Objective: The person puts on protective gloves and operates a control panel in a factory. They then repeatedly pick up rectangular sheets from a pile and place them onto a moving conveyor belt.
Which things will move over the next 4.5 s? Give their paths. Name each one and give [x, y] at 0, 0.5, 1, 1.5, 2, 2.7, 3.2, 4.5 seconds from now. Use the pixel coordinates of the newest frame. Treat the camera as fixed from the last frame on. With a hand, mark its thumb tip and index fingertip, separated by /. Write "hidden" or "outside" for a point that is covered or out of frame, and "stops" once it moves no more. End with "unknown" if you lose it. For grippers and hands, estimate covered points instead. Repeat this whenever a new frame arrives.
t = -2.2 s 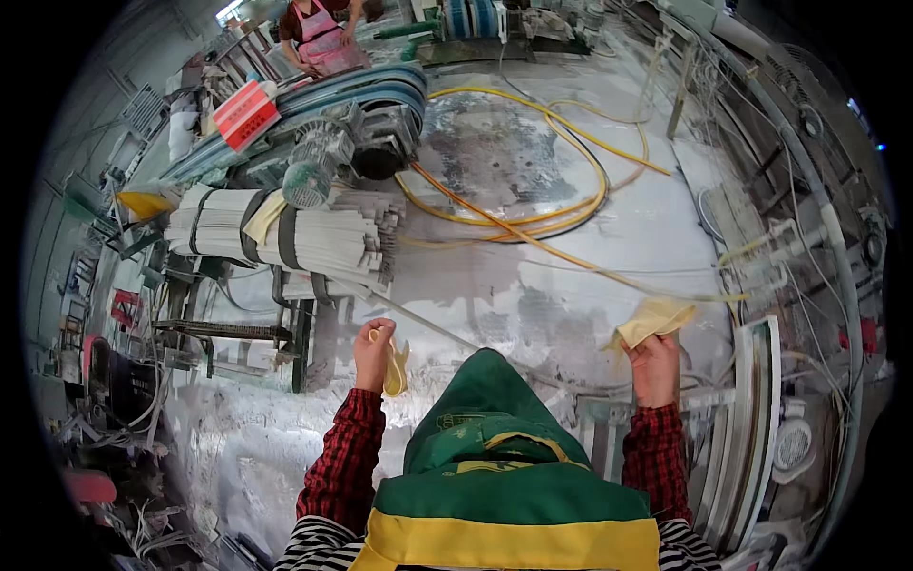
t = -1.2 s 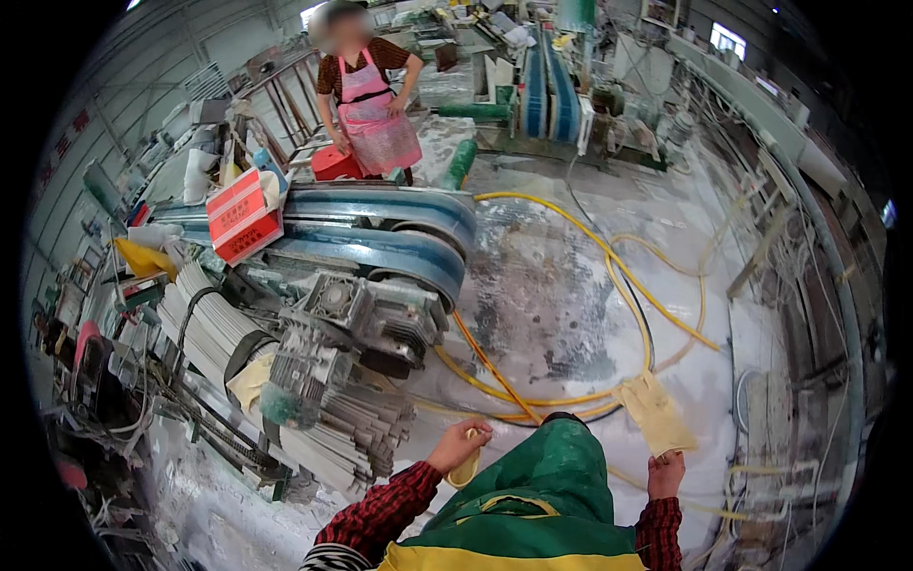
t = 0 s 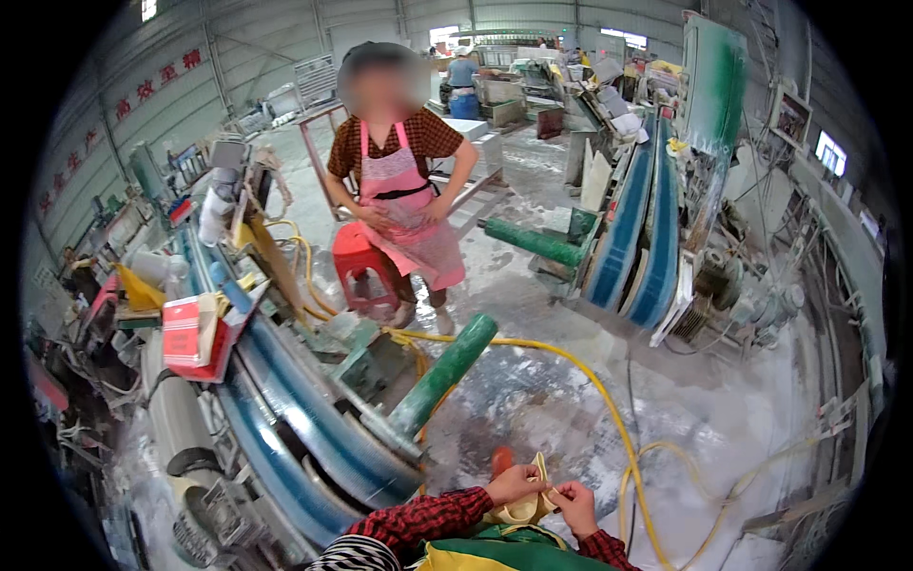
pale yellow rubber glove: [544, 488] [583, 351] [569, 315] [534, 288] [532, 230] [514, 226] [498, 168] [493, 263]
pale yellow rubber glove: [515, 510] [553, 392] [554, 330] [538, 309] [527, 275] [516, 264] [514, 244] [465, 282]
left hand: [550, 484]/[540, 486] [584, 365]/[577, 365] [568, 299]/[561, 300] [546, 282]/[538, 284] [542, 248]/[537, 247] [544, 240]/[541, 238] [534, 216]/[532, 212] [444, 261]/[449, 262]
right hand: [548, 495]/[553, 494] [594, 358]/[600, 347] [565, 315]/[554, 314] [530, 292]/[522, 291] [538, 234]/[525, 235] [513, 214]/[503, 218] [495, 163]/[480, 164] [490, 250]/[477, 253]

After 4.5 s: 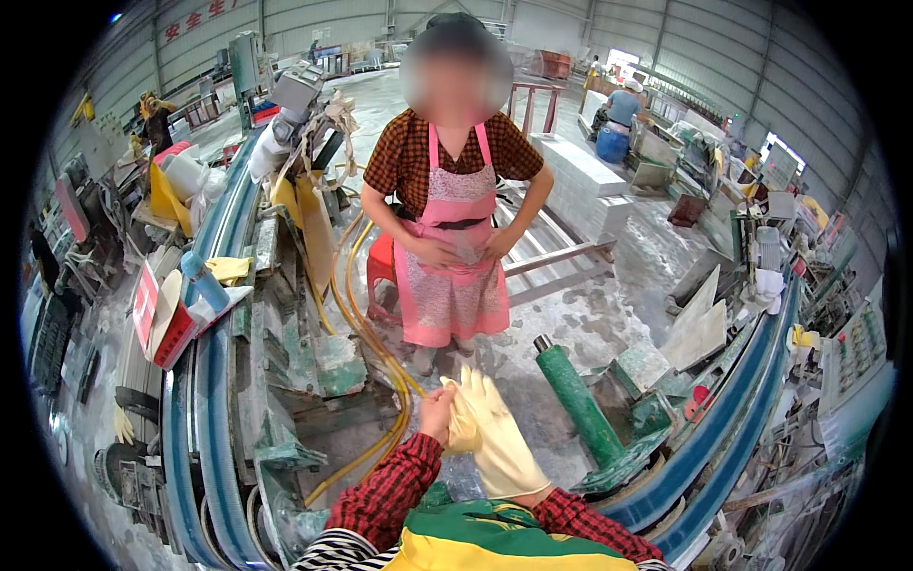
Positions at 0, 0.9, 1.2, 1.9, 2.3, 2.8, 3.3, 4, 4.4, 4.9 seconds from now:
pale yellow rubber glove: [498, 438] [488, 439] [474, 394] [509, 425] [543, 454] [570, 442] [560, 432] [513, 423] [491, 439] [475, 437]
pale yellow rubber glove: [459, 425] [452, 418] [449, 390] [480, 429] [461, 454] [512, 471] [520, 478] [517, 487] [504, 489] [496, 491]
left hand: [451, 385]/[458, 389] [446, 367]/[449, 367] [444, 339]/[449, 339] [481, 383]/[487, 392] [492, 419]/[487, 419] [529, 438]/[532, 433] [539, 444]/[542, 432] [541, 442]/[544, 434] [498, 461]/[508, 457] [486, 428]/[491, 431]
right hand: [496, 440]/[482, 423] [487, 472]/[474, 457] [507, 451]/[497, 441] [552, 456]/[549, 448] [571, 455]/[565, 458] [564, 447]/[560, 442] [538, 437]/[537, 436] [521, 447]/[517, 442] [497, 451]/[501, 449] [482, 460]/[489, 456]

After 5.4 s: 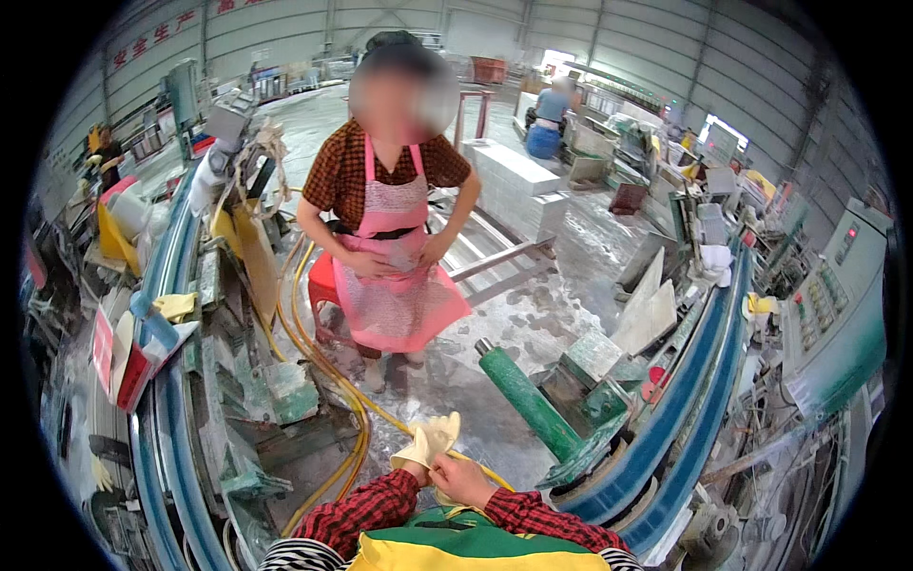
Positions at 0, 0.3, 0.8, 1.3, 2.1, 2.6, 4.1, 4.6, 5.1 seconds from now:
pale yellow rubber glove: [429, 440] [426, 437] [409, 432] [413, 392] [396, 413] [411, 427] [409, 456] [412, 461] [413, 441]
left hand: [426, 422]/[446, 419] [440, 432]/[451, 440] [423, 394]/[435, 392] [410, 346]/[425, 333] [414, 363]/[413, 359] [443, 417]/[436, 390] [454, 442]/[451, 421] [455, 442]/[453, 422] [444, 429]/[439, 410]
right hand: [427, 472]/[433, 469] [428, 469]/[437, 470] [404, 494]/[416, 492] [399, 489]/[407, 487] [394, 488]/[407, 484] [397, 462]/[418, 468] [400, 480]/[405, 468] [408, 471]/[414, 471] [401, 470]/[401, 466]

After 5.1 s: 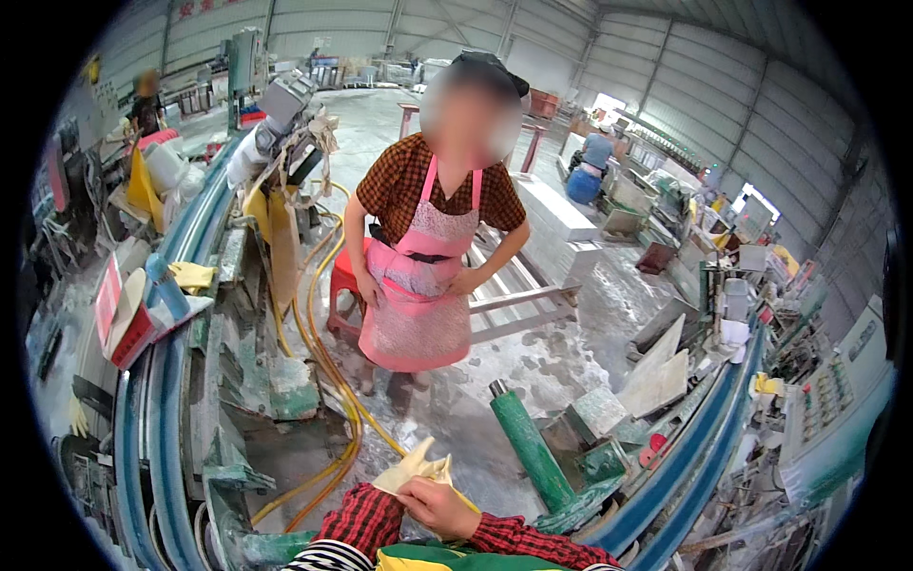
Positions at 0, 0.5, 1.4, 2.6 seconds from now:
pale yellow rubber glove: [412, 470] [441, 421] [455, 345] [465, 247]
left hand: [443, 461]/[441, 441] [464, 389]/[455, 368] [468, 309]/[477, 315] [500, 220]/[500, 227]
right hand: [399, 499]/[399, 495] [439, 487]/[439, 484] [453, 391]/[451, 390] [521, 243]/[521, 244]

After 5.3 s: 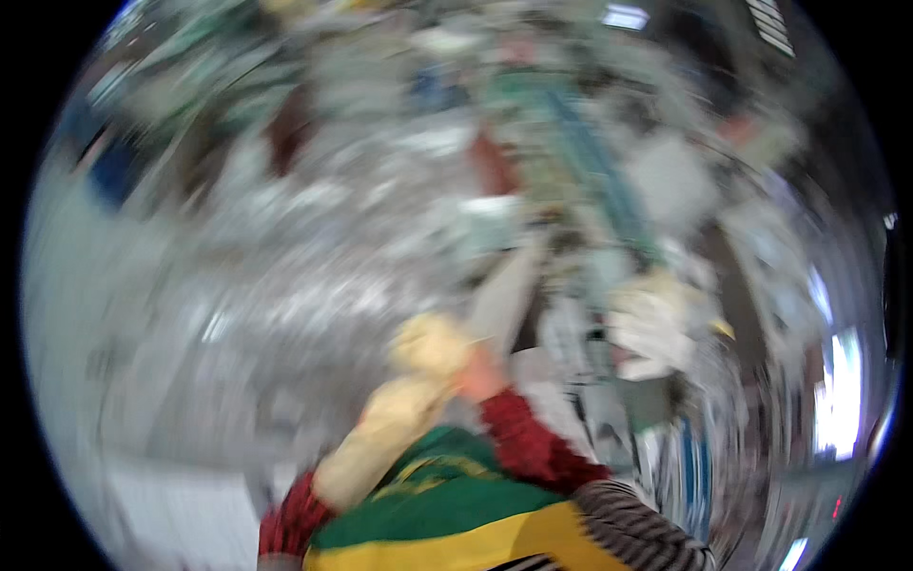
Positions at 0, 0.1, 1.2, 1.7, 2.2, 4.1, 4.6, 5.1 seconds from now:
pale yellow rubber glove: [375, 438] [376, 380] [379, 161] [347, 110] [338, 110] [389, 13] outside outside
pale yellow rubber glove: [431, 347] [409, 310] [404, 123] [382, 85] [395, 103] outside outside outside
left hand: [444, 399]/[435, 398] [426, 363]/[419, 357] [404, 173]/[396, 171] [377, 117]/[365, 118] [387, 115]/[381, 118] [416, 7]/[415, 9] outside outside
right hand: [434, 348]/[423, 332] [399, 305]/[395, 297] [383, 111]/[376, 106] [376, 71]/[373, 68] [387, 92]/[381, 102] outside outside outside

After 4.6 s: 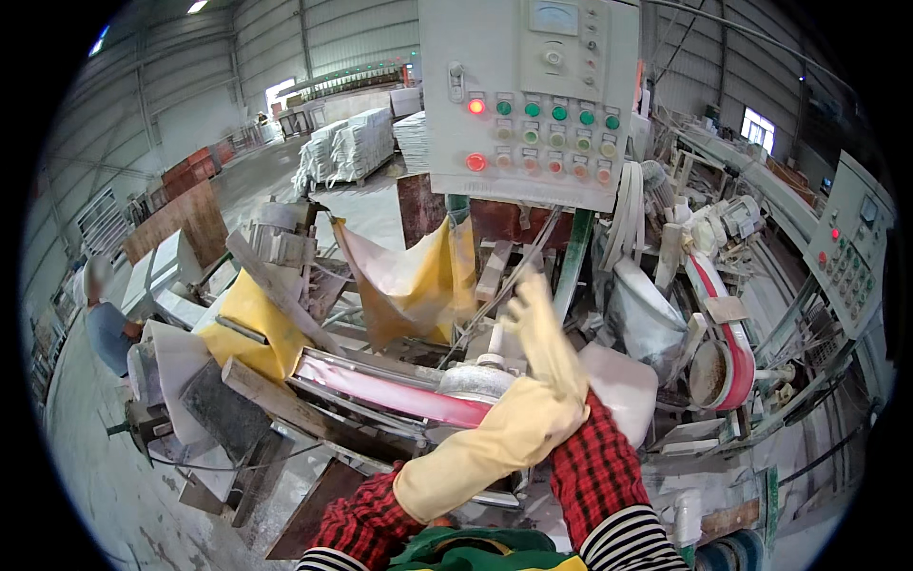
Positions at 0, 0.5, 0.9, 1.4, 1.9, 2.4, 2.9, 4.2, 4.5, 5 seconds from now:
pale yellow rubber glove: [485, 451] [489, 373] [506, 353] [541, 374] [539, 353] [558, 352] [531, 396] [419, 459] [402, 451] [417, 458]
pale yellow rubber glove: [546, 343] [541, 237] [553, 202] [613, 231] [610, 218] [630, 217] [604, 240] [503, 393] [504, 407] [502, 412]
left hand: [573, 407]/[566, 407] [538, 316]/[538, 314] [559, 312]/[572, 302] [595, 347]/[612, 334] [606, 321]/[618, 315] [621, 323]/[639, 311] [605, 351]/[608, 339] [491, 431]/[488, 433] [467, 430]/[474, 427] [491, 429]/[499, 438]
right hand: [527, 280]/[521, 278] [512, 196]/[521, 172] [527, 174]/[529, 167] [580, 197]/[583, 175] [591, 187]/[585, 170] [608, 186]/[604, 178] [619, 169]/[600, 146] [481, 380]/[489, 372] [489, 400]/[497, 399] [486, 416]/[493, 412]

